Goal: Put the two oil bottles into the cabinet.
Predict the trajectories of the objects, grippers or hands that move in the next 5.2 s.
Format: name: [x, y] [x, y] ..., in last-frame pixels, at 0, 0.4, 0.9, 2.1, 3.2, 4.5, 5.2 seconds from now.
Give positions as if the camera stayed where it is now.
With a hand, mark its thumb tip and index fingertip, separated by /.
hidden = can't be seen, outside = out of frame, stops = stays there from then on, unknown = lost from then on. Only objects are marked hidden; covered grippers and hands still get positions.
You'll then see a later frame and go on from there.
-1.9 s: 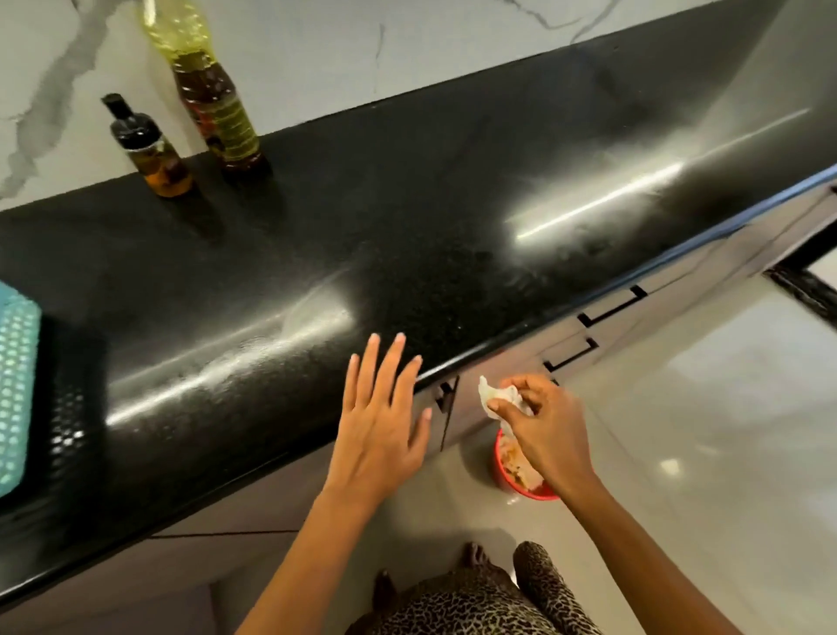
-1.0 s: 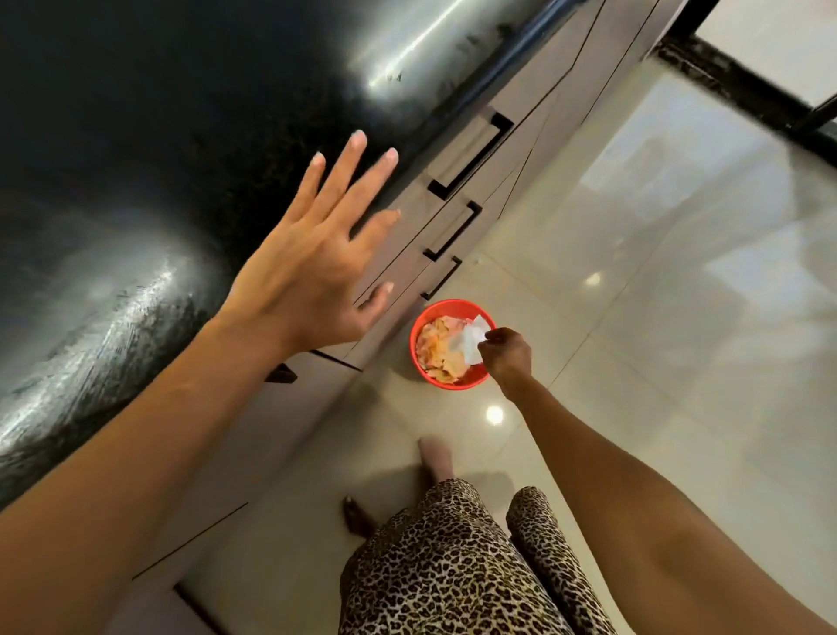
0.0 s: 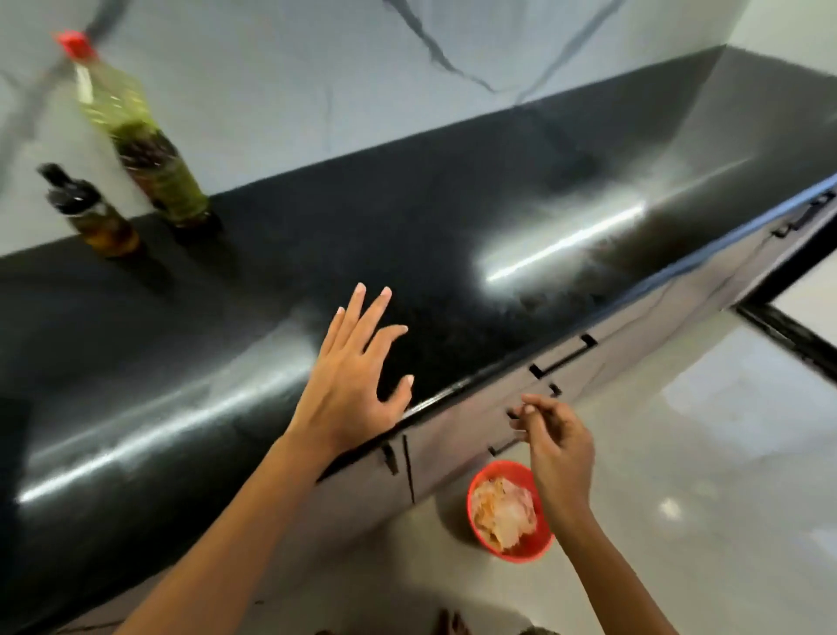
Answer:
small oil bottle with black cap: [94, 217] [94, 217] [94, 217] [89, 219] [18, 466] outside hidden
large oil bottle with red cap: [141, 144] [141, 144] [141, 144] [153, 149] [183, 331] outside hidden
left hand: [411, 375]/[404, 331] [180, 307]/[167, 266] [64, 225]/[17, 204] [126, 228]/[93, 216] [113, 449]/[48, 438] outside unknown
right hand: [531, 412]/[519, 399] [311, 272]/[294, 266] [105, 182]/[140, 158] [135, 198]/[172, 168] [154, 405]/[203, 337] outside/[7, 68] unknown

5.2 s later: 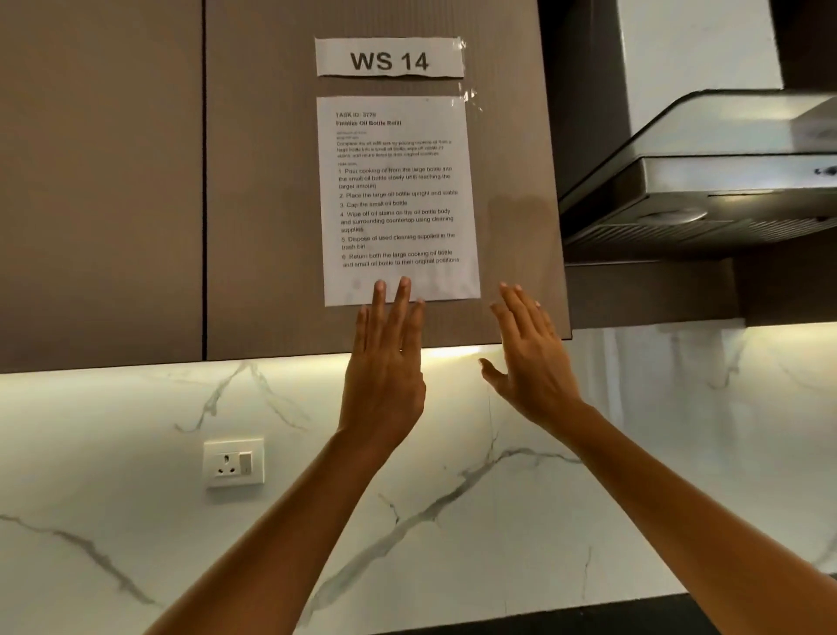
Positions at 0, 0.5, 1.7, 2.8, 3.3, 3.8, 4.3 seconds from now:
brown cabinet door with instruction sheet: [382, 170] [372, 176] [465, 44] outside outside [13, 161] [13, 161]
left hand: [409, 367]/[413, 298] [453, 364]/[471, 309] [631, 282]/[722, 226] unknown
right hand: [479, 363]/[495, 303] [509, 356]/[505, 299] [623, 301]/[682, 242] unknown

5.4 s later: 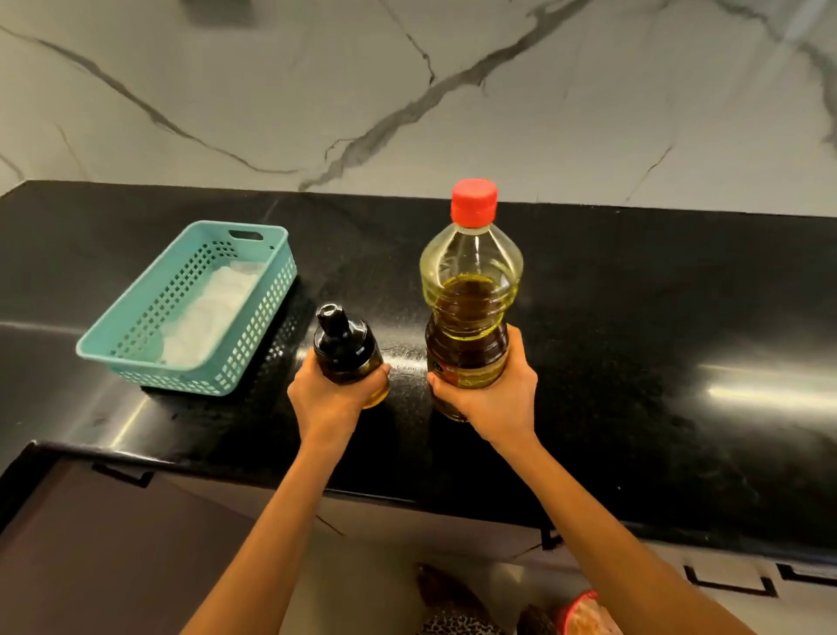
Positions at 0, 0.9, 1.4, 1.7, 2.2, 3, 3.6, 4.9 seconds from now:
small oil bottle with black cap: [351, 361] hidden hidden outside outside outside outside outside
large oil bottle with red cap: [468, 314] hidden hidden hidden hidden hidden outside outside

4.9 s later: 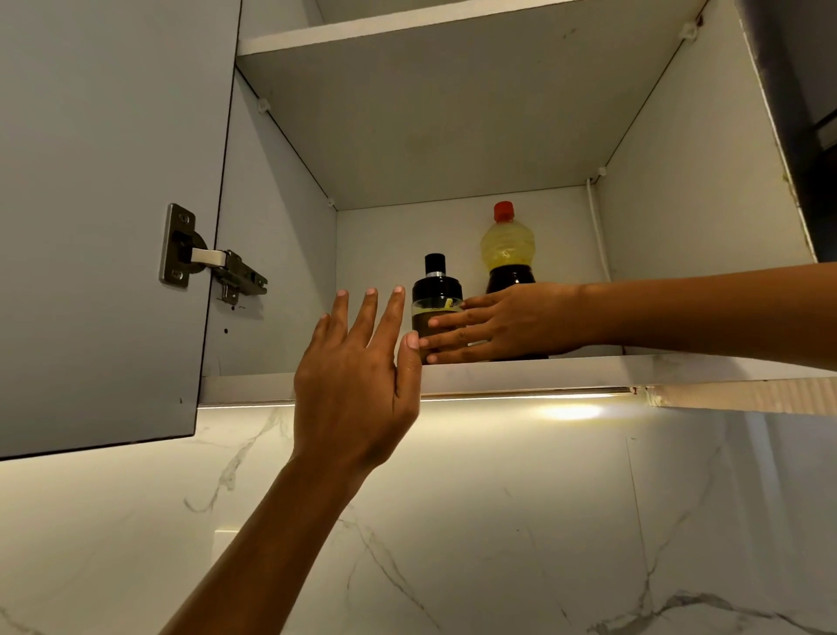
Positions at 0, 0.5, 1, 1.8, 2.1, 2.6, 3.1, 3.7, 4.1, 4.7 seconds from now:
small oil bottle with black cap: [438, 312] [443, 329] [445, 330] [439, 323] [439, 323] [439, 323] [439, 323] [439, 323] hidden hidden
brown cabinet door with instruction sheet: [109, 220] [109, 220] [109, 220] [109, 220] [109, 220] [109, 220] outside hidden hidden outside
right hand: [499, 350]/[434, 356] [512, 355]/[450, 364] [516, 336]/[446, 348] [549, 337]/[465, 213] unknown

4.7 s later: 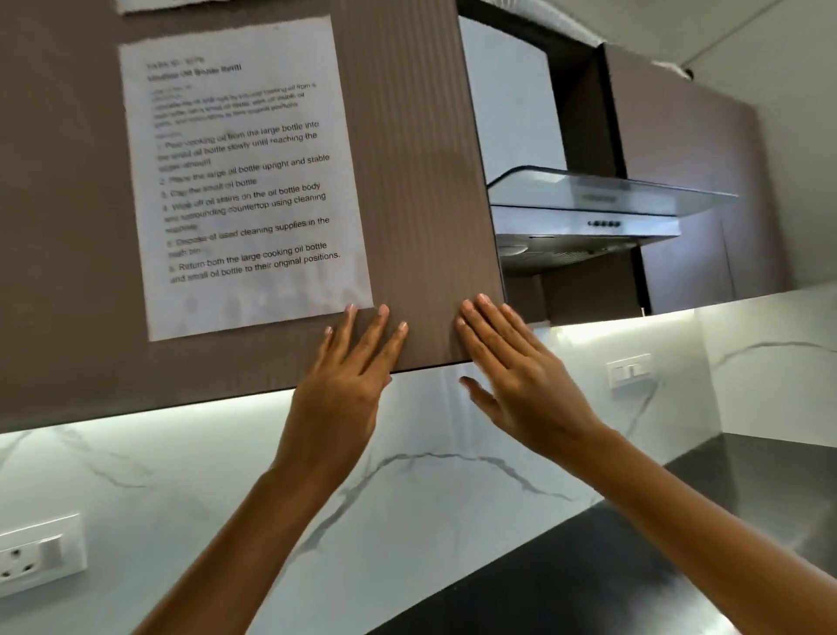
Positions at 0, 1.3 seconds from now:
brown cabinet door with instruction sheet: [242, 183] [248, 243]
left hand: [379, 374]/[391, 321] [378, 407]/[372, 345]
right hand: [467, 376]/[465, 322] [401, 390]/[417, 341]

